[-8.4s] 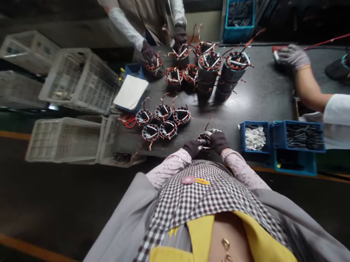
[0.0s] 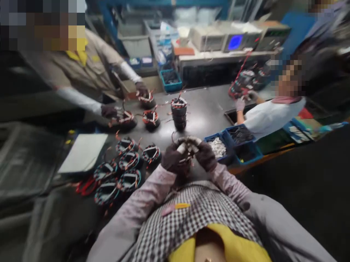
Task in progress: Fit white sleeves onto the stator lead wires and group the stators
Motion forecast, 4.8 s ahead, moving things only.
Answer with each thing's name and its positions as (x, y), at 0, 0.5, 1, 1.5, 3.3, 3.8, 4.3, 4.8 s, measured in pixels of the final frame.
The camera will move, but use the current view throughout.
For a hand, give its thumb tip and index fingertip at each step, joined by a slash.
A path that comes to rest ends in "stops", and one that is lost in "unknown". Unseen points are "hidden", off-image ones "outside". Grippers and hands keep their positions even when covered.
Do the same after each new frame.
black stator with orange lead wires: (185, 151) (182, 157) (183, 157) (183, 157) (180, 160) stops
left hand: (188, 144)/(188, 143) (181, 150)/(178, 148) (186, 152)/(182, 151) (184, 153)/(180, 150) (180, 159)/(173, 152) (178, 159)/(173, 152) (180, 173)/(182, 161) (179, 168)/(179, 162)
right hand: (190, 146)/(186, 141) (205, 154)/(204, 152) (193, 159)/(190, 158) (202, 156)/(201, 154) (192, 166)/(191, 166) (183, 151)/(183, 151) (243, 147)/(242, 145) (186, 150)/(187, 144)

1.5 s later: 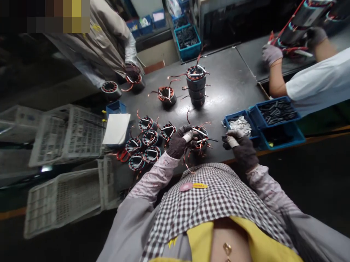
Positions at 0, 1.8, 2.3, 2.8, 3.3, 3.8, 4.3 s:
left hand: (200, 135)/(196, 131) (196, 139)/(189, 131) (193, 139)/(189, 132) (195, 153)/(199, 142) (194, 148)/(195, 143) (192, 145)/(195, 142) (191, 143)/(193, 139)
right hand: (221, 138)/(220, 136) (209, 146)/(208, 146) (199, 132)/(200, 132) (278, 129)/(277, 126) (203, 131)/(204, 124) (194, 133)/(195, 127) (192, 128)/(195, 130)

